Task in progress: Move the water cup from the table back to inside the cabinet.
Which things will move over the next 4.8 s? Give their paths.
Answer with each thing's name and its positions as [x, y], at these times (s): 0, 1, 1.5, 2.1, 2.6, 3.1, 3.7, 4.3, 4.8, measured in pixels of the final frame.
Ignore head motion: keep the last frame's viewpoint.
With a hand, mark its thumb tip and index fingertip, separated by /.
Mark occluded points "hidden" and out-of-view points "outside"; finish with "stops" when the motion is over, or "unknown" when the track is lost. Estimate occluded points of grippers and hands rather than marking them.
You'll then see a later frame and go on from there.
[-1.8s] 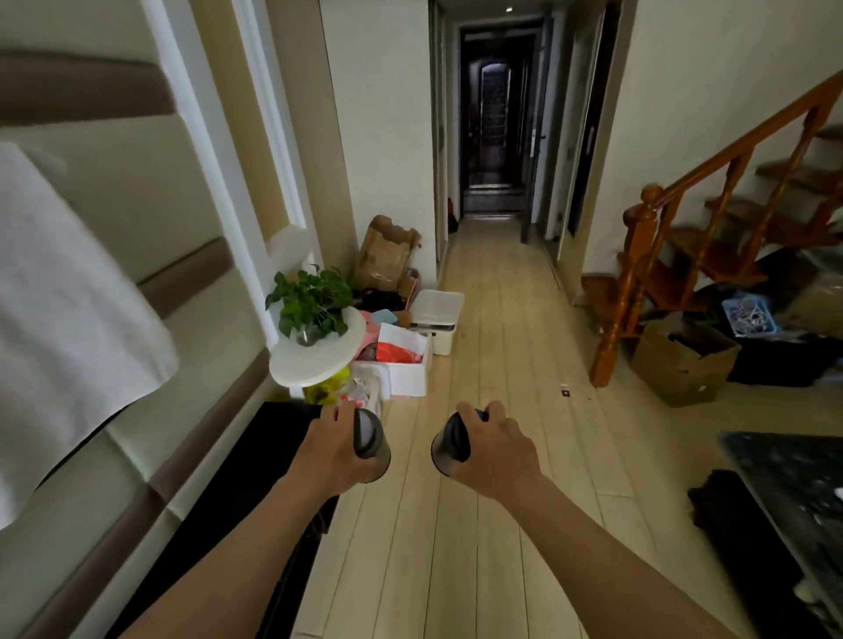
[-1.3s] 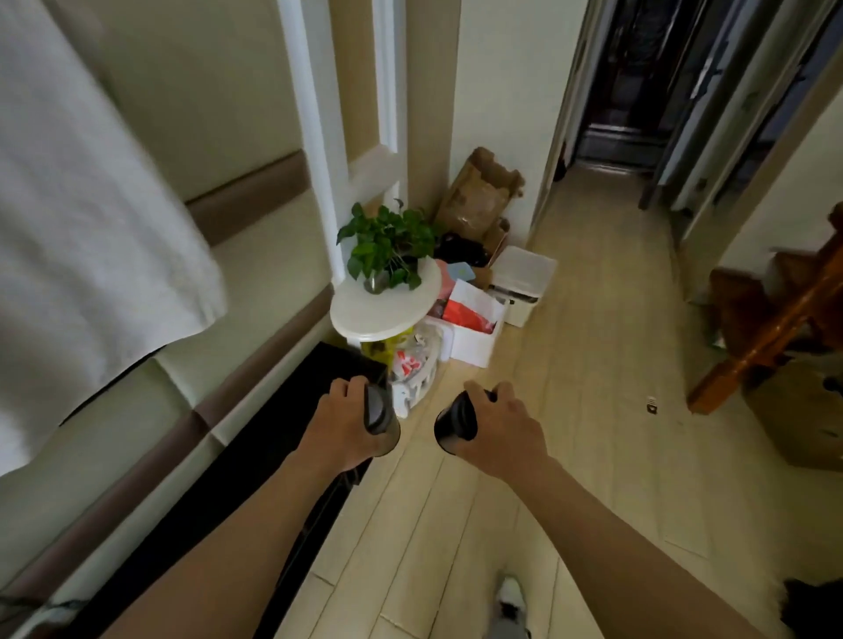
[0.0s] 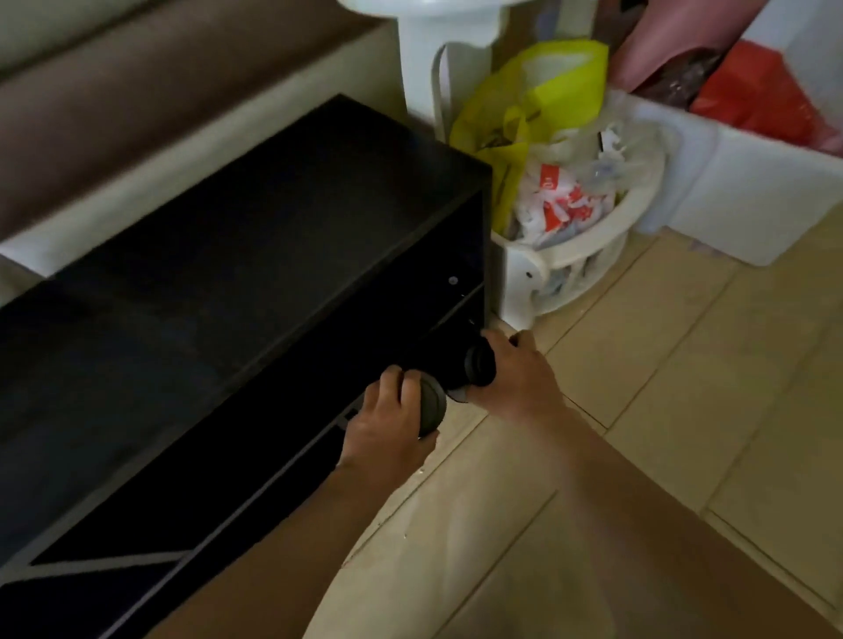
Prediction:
olive green cup with lid: [427, 403] [416, 376] [412, 366] [414, 371] [415, 368] [410, 366] hidden hidden hidden
dark cup with black lid: [474, 366] [438, 348] [428, 338] [439, 334] [437, 337] [438, 340] hidden hidden hidden
left hand: [441, 433]/[413, 370] [412, 385]/[398, 346] [416, 365]/[404, 359] [416, 372]/[396, 360] [417, 366]/[395, 364] [436, 391]/[394, 375] [482, 384]/[463, 346] [475, 283]/[452, 214] unknown
right hand: [449, 396]/[478, 337] [434, 366]/[448, 325] [422, 343]/[435, 305] [454, 353]/[446, 341] [445, 362]/[444, 343] [448, 361]/[458, 339] [508, 365]/[523, 342] [535, 292]/[561, 230] unknown

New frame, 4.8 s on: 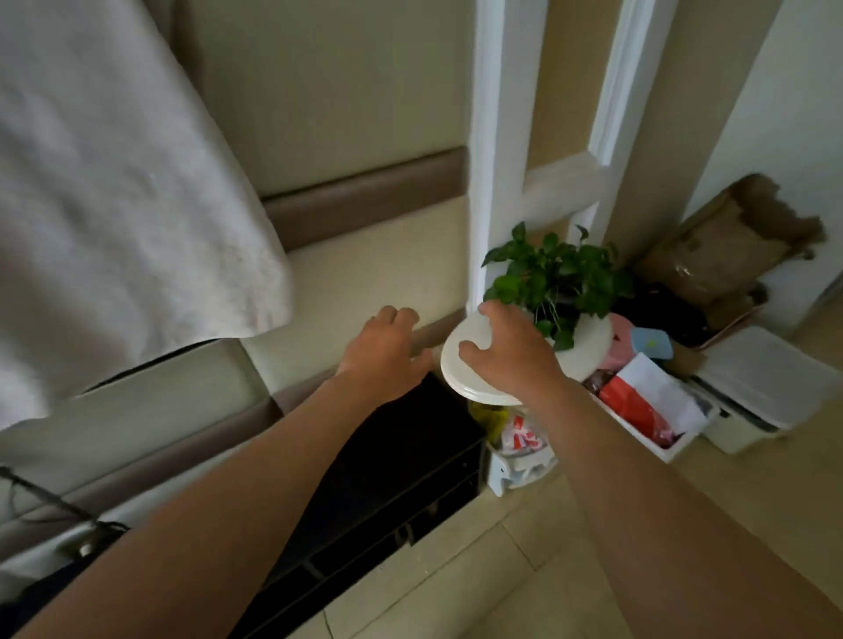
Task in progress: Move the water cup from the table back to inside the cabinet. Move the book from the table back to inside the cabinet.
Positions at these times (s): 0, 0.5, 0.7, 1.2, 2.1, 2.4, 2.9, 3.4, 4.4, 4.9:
left hand: [428, 347]/[413, 315] [118, 296]/[99, 248] outside unknown
right hand: [462, 342]/[479, 311] [188, 304]/[223, 253] outside outside unknown

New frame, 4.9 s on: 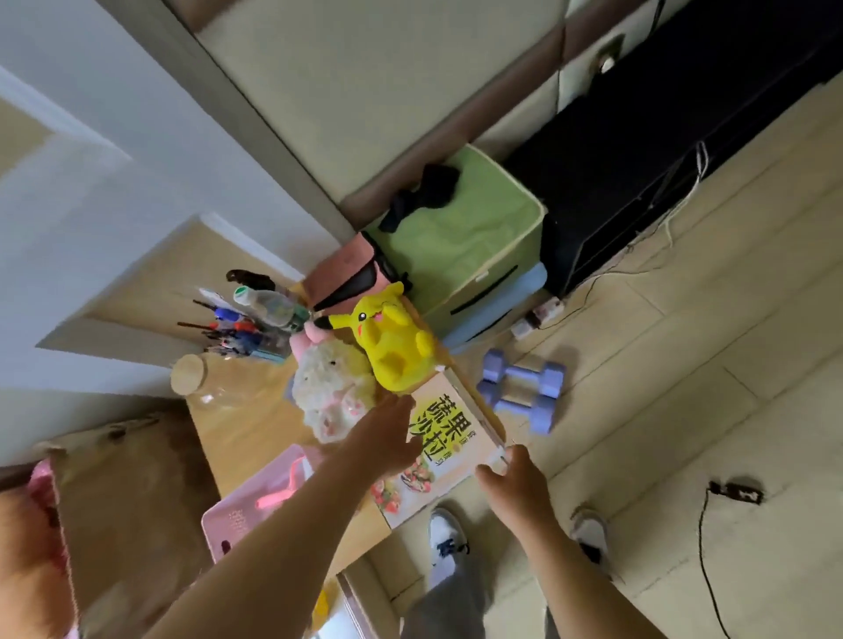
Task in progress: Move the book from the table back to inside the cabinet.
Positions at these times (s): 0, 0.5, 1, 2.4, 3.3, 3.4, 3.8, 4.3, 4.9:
salad cookbook stack: [428, 445] [430, 448] [430, 454] outside outside outside outside outside outside
right hand: [481, 468]/[501, 457] [428, 465]/[454, 484] [436, 479]/[445, 489] outside outside outside outside outside outside

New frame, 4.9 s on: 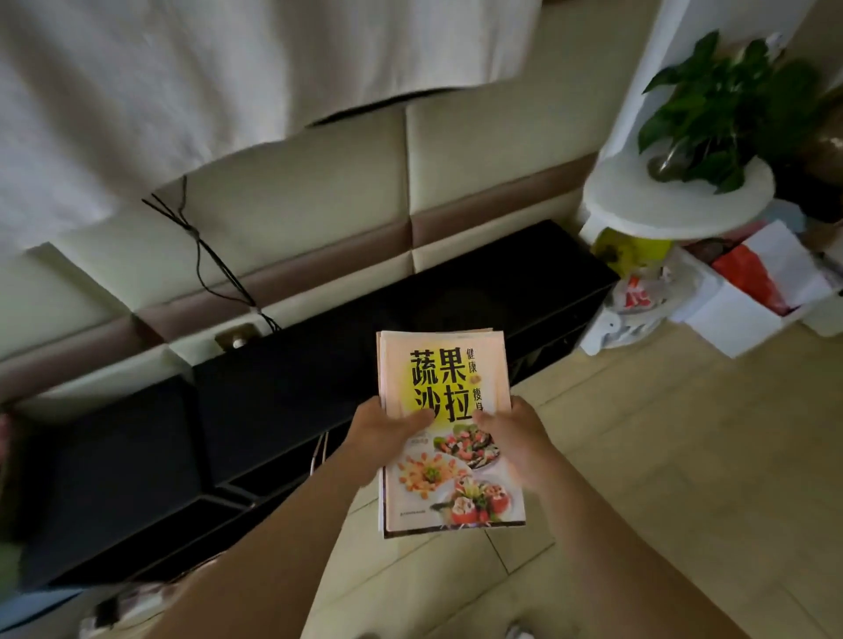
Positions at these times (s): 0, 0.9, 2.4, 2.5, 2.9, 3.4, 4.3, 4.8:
salad cookbook stack: [448, 431] [448, 482] [385, 429] [384, 429] [386, 430] [391, 431] stops
left hand: [435, 417]/[422, 412] [431, 476]/[428, 476] [381, 445]/[368, 430] [381, 446]/[369, 428] [382, 450]/[370, 427] [394, 458]/[379, 426] [408, 451]/[396, 425] [398, 445]/[382, 418]
right hand: [472, 415]/[484, 408] [449, 464]/[466, 454] unknown

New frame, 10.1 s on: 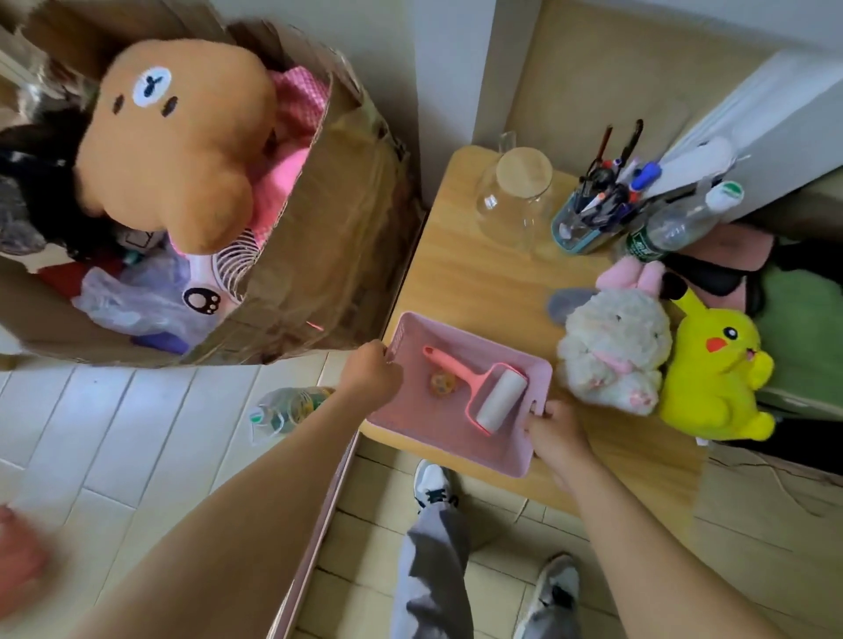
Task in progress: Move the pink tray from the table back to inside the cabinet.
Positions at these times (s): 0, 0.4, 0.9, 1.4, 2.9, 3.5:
pink tray with lint roller: [458, 393] [522, 397] outside outside outside outside
left hand: [386, 366]/[390, 371] [420, 343]/[428, 358] outside outside outside [842, 515]/[834, 518]
right hand: [529, 425]/[532, 425] [621, 441]/[627, 443] outside outside outside outside

